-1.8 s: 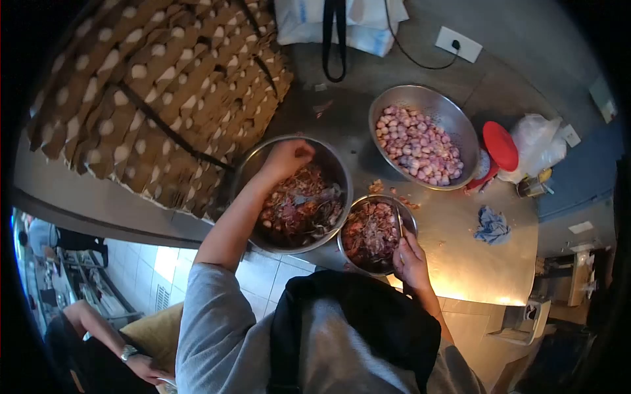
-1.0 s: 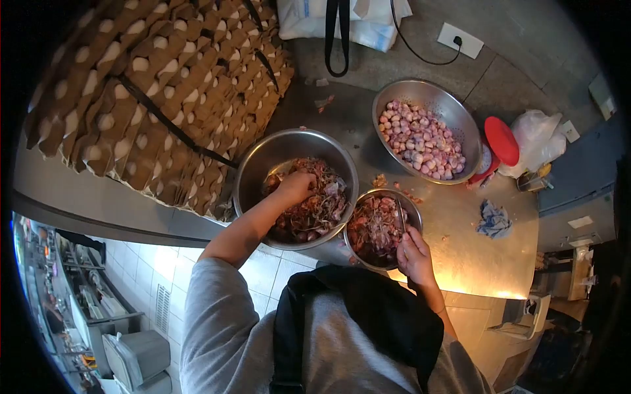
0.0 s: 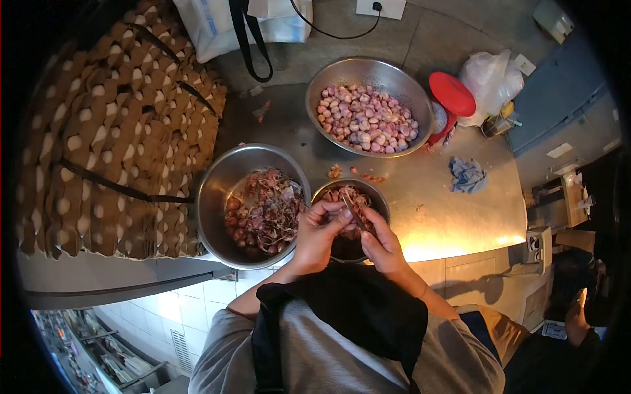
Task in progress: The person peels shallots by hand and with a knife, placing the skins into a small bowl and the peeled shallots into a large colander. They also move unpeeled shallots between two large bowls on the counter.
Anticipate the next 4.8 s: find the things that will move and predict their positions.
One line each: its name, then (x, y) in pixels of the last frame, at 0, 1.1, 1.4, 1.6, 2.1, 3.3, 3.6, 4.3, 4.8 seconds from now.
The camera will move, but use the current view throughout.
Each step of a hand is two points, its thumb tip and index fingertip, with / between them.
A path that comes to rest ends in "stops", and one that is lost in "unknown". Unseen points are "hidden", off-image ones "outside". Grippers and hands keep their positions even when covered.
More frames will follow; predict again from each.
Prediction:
small purple shallot: (344, 214) (348, 223) (347, 224) (347, 225) (350, 223) (356, 216) (357, 219) (353, 214) (348, 215)
right hand: (365, 235)/(361, 211) (366, 240)/(362, 217) (365, 239)/(360, 216) (366, 239)/(360, 216) (367, 236)/(359, 217) (366, 221)/(365, 209) (369, 225)/(365, 215) (375, 226)/(365, 205) (369, 234)/(361, 208)

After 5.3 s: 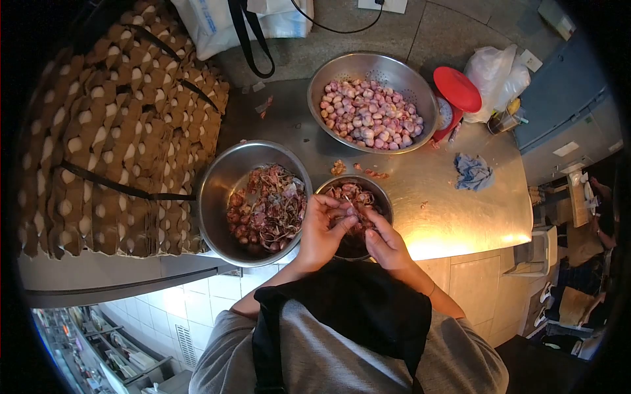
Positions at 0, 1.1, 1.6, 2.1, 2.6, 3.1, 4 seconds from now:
small paring knife: (356, 213) (362, 208) (362, 209) (361, 207) (373, 199) (371, 204) (368, 205)
left hand: (353, 220)/(337, 204) (353, 218)/(340, 205) (353, 217)/(341, 206) (351, 213)/(349, 202) (351, 211)/(353, 200) (352, 214)/(351, 202) (353, 138)/(354, 117)
right hand: (368, 233)/(361, 213) (370, 228)/(364, 209) (370, 230)/(360, 216) (372, 226)/(364, 208) (382, 223)/(378, 198) (377, 222)/(368, 206) (374, 225)/(369, 207)

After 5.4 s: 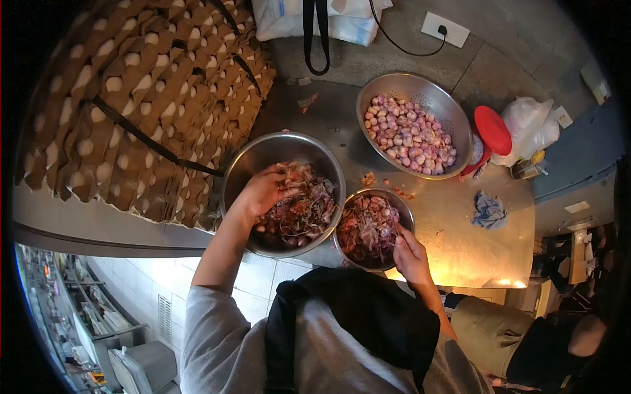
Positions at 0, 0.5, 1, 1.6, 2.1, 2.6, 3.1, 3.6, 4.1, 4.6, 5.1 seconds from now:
small paring knife: (392, 223) (390, 219) (376, 216) (360, 169) (360, 170) (360, 170) (360, 170) (359, 170) (360, 170) (360, 169) (377, 214)
large purple shallot: hidden hidden hidden hidden hidden hidden hidden hidden (302, 166) (308, 166) (367, 209)
left hand: (287, 170)/(292, 165) (279, 184)/(268, 171) (292, 169)/(291, 163) (295, 173)/(295, 173) (301, 173)/(300, 166) (304, 171)/(303, 168) (300, 163)/(302, 161) (301, 158)/(303, 157) (300, 157)/(303, 151) (308, 167)/(306, 156) (368, 211)/(369, 198)
right hand: (397, 239)/(392, 226) (394, 241)/(390, 226) (379, 236)/(386, 217) (365, 193)/(375, 171) (365, 190)/(377, 168) (365, 190)/(376, 167) (365, 190)/(375, 168) (364, 189)/(374, 167) (365, 190)/(375, 168) (363, 189)/(377, 166) (380, 242)/(381, 219)

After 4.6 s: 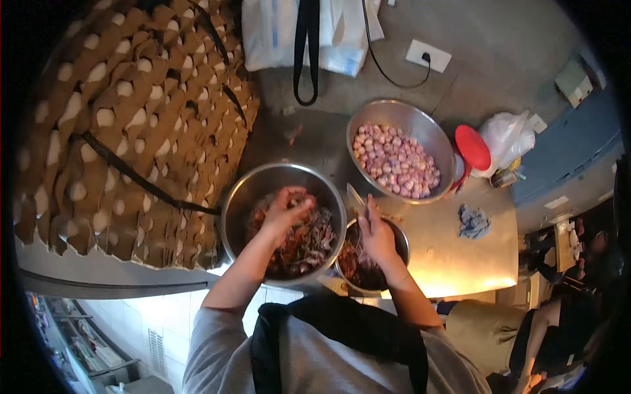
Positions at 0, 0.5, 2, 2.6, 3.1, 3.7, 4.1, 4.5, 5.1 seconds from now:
small paring knife: (357, 201) (379, 244) (404, 234) (399, 240) (403, 234) (384, 243) (394, 233) (393, 236) (409, 232)
large purple shallot: (307, 202) (371, 241) (381, 255) (388, 255) (387, 248) (379, 247) (385, 240) (386, 236) (388, 234)
left hand: (308, 203)/(303, 192) (373, 243)/(372, 230) (374, 267)/(380, 255) (387, 257)/(389, 246) (380, 248)/(382, 241) (384, 249)/(375, 238) (382, 245)/(375, 235) (384, 240)/(383, 229) (384, 236)/(385, 228)
right hand: (361, 220)/(372, 197) (385, 269)/(383, 247) (410, 255)/(411, 249) (409, 256)/(405, 256) (409, 255)/(403, 236) (395, 263)/(396, 241) (405, 252)/(394, 238) (402, 255)/(393, 240) (411, 246)/(407, 231)

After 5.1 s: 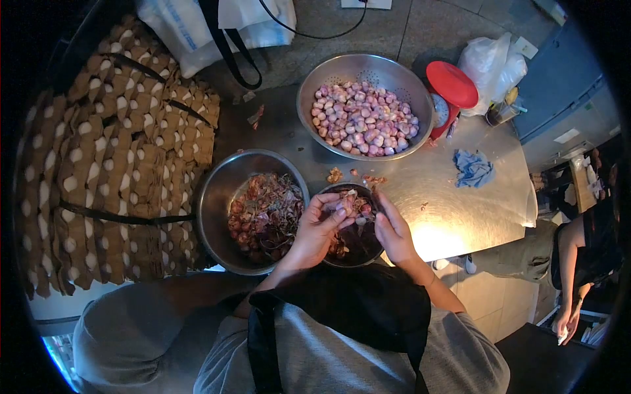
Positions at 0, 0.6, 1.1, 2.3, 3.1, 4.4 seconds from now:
small paring knife: (375, 198) (354, 205) (354, 203) (355, 208) (354, 209) (357, 202)
left hand: (340, 210)/(342, 199) (350, 218)/(338, 206) (348, 218)/(338, 206) (342, 217)/(336, 204) (334, 209)/(339, 196) (336, 213)/(343, 202)
right hand: (378, 215)/(375, 196) (366, 227)/(359, 209) (365, 229)/(356, 213) (368, 225)/(361, 205) (365, 226)/(359, 209) (371, 222)/(359, 206)

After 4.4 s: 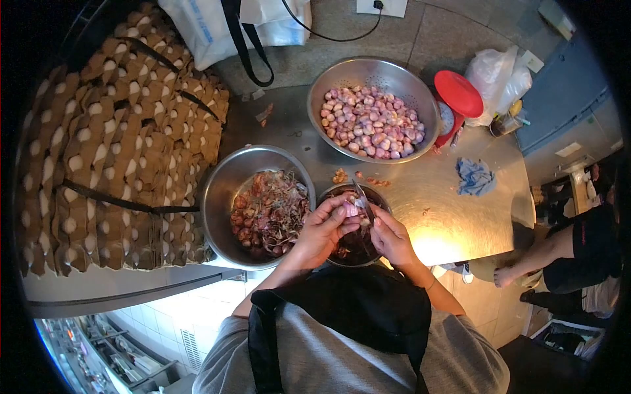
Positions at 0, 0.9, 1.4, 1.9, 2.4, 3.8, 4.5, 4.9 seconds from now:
small paring knife: (363, 201) (351, 220) (348, 209) (359, 202) (356, 209) (350, 225) (348, 205) (349, 208)
large purple shallot: (350, 209) (337, 206) (348, 218) (314, 177) hidden hidden hidden hidden
reddish shallot: hidden hidden hidden hidden hidden (333, 212) (351, 222) (348, 218)
left hand: (343, 210)/(350, 200) (338, 212)/(336, 199) (351, 222)/(342, 213) (315, 178)/(314, 167) (256, 138)/(258, 130) (331, 210)/(336, 194) (346, 224)/(349, 210) (347, 225)/(347, 208)
right hand: (376, 222)/(365, 205) (367, 239)/(361, 212) (363, 229)/(360, 202) (372, 228)/(372, 202) (367, 228)/(366, 202) (366, 245)/(366, 216) (362, 226)/(363, 218) (360, 226)/(358, 217)

